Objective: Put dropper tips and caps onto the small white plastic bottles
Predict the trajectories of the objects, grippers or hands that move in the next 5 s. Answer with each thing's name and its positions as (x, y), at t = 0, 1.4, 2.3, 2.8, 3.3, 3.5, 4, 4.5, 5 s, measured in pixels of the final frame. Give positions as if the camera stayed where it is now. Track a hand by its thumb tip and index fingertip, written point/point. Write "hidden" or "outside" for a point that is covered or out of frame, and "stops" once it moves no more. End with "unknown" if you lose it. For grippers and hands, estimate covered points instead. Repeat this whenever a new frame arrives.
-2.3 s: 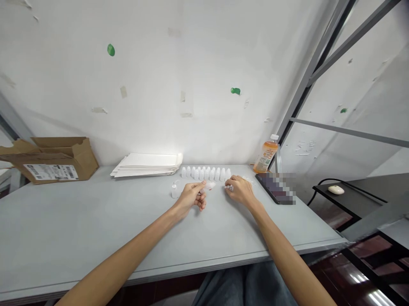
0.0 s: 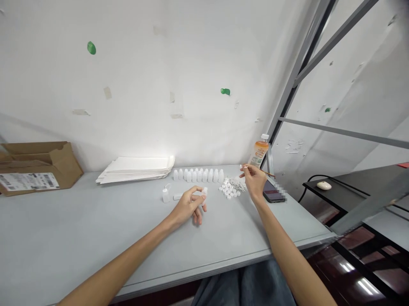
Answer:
small white plastic bottle: (203, 194) (207, 202) (208, 201) (200, 191) (187, 171) hidden hidden hidden hidden
small white plastic bottle: (166, 196) (166, 196) (166, 196) (166, 196) (166, 196) (166, 196) (166, 196) (165, 192) (178, 177)
left hand: (209, 194)/(206, 194) (213, 202)/(209, 201) (212, 201)/(210, 199) (206, 194)/(205, 188) (180, 168)/(177, 161) (157, 157)/(160, 159) (161, 201)/(168, 189) (167, 199)/(167, 198) (182, 183)/(175, 186)
right hand: (245, 166)/(241, 168) (244, 180)/(244, 178) (245, 176)/(246, 178) (207, 186)/(206, 186) (194, 164)/(194, 165) (188, 168)/(186, 169) (185, 173)/(183, 172) (186, 174)/(184, 172) (184, 168)/(183, 170)

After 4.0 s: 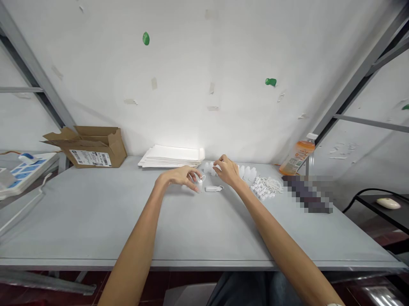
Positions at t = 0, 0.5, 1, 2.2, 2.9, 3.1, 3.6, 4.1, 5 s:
small white plastic bottle: (199, 183) (200, 182) (214, 170) (228, 179) (227, 179) (229, 181) (229, 180) (231, 181) (226, 179)
left hand: (197, 190)/(202, 180) (203, 189)/(201, 188) (218, 176)/(210, 178) (232, 182)/(229, 188) (234, 182)/(227, 190) (236, 183)/(228, 191) (238, 182)/(229, 191) (239, 184)/(232, 189) (232, 184)/(230, 179)
right hand: (216, 166)/(214, 165) (217, 167)/(215, 166) (221, 161)/(218, 163) (235, 173)/(234, 180) (236, 173)/(232, 178) (237, 174)/(233, 177) (239, 173)/(234, 176) (243, 172)/(238, 174) (234, 173)/(237, 185)

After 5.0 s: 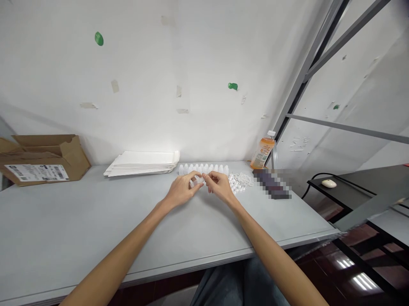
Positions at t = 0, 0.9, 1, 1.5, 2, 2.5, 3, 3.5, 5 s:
left hand: (203, 184)/(202, 179) (200, 178)/(201, 183) (199, 177)/(200, 185) (201, 180)/(200, 176) (202, 179)/(201, 180) (199, 173)/(194, 187) (202, 184)/(201, 180) (196, 172)/(194, 184) (199, 176)/(196, 186)
right hand: (204, 173)/(208, 184) (202, 177)/(203, 182) (201, 178)/(203, 182) (203, 174)/(205, 182) (204, 173)/(207, 182) (202, 179)/(202, 177) (204, 174)/(207, 180) (211, 170)/(212, 170) (227, 185)/(226, 181)

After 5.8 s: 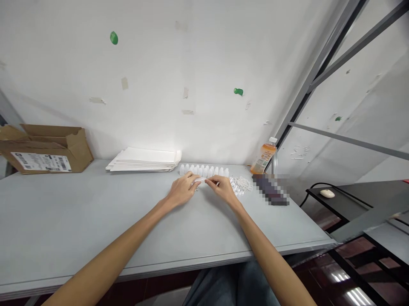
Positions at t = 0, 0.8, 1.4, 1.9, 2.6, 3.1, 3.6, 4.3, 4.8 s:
small white plastic bottle: (199, 180) (201, 180) (199, 179) (190, 168) (182, 173) (184, 174) (183, 174) (184, 173) hidden
small white plastic bottle: (190, 190) (190, 190) (190, 190) (190, 190) (190, 190) (190, 190) (190, 190) (190, 190) (199, 189)
left hand: (199, 180)/(201, 179) (208, 177)/(206, 185) (207, 175)/(202, 186) (195, 171)/(190, 167) (183, 177)/(181, 173) (183, 180)/(182, 177) (184, 180)/(181, 180) (186, 180)/(184, 182) (200, 191)/(200, 189)
right hand: (206, 179)/(205, 183) (217, 172)/(214, 178) (229, 169)/(224, 173) (253, 167)/(251, 167) (247, 174)/(246, 176) (247, 174)/(246, 176) (246, 173)/(245, 176) (247, 173)/(245, 176) (228, 176)/(227, 180)

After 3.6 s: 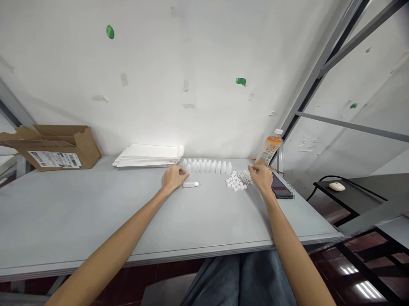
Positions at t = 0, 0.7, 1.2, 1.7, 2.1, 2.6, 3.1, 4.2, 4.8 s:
small white plastic bottle: (190, 184) (190, 184) (200, 183) (207, 182) (205, 181) (207, 185) (207, 183) (207, 182) (205, 187)
left hand: (188, 174)/(184, 174) (189, 174)/(187, 176) (203, 185)/(203, 183) (207, 185)/(208, 180) (205, 184)/(209, 181) (207, 187)/(209, 185) (207, 184)/(208, 186) (208, 186)/(207, 183) (207, 190)/(205, 188)
right hand: (250, 167)/(249, 170) (250, 166)/(249, 169) (231, 169)/(230, 174) (215, 180)/(214, 179) (212, 181)/(210, 182) (214, 186)/(212, 189) (213, 185)/(213, 188) (212, 179)/(215, 188) (209, 184)/(214, 192)

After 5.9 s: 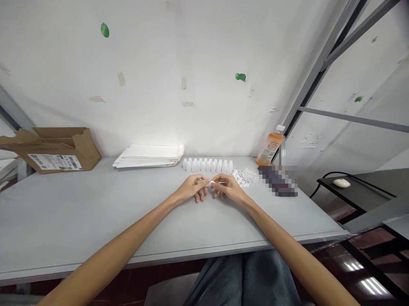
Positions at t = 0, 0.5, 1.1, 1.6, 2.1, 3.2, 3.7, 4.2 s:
small white bottle cap: (212, 183) (214, 181) (243, 163) (229, 178) hidden hidden hidden hidden
left hand: (212, 182)/(209, 185) (210, 180)/(205, 187) (205, 171)/(206, 181) (208, 175)/(205, 185) (210, 176)/(204, 186) (210, 176)/(206, 185) (212, 180)/(213, 183) (214, 181)/(213, 178)
right hand: (211, 184)/(212, 185) (212, 181)/(213, 183) (240, 163)/(241, 164) (231, 180)/(229, 178) (236, 187)/(232, 186) (212, 176)/(211, 178) (213, 177)/(212, 179) (218, 172)/(217, 175)

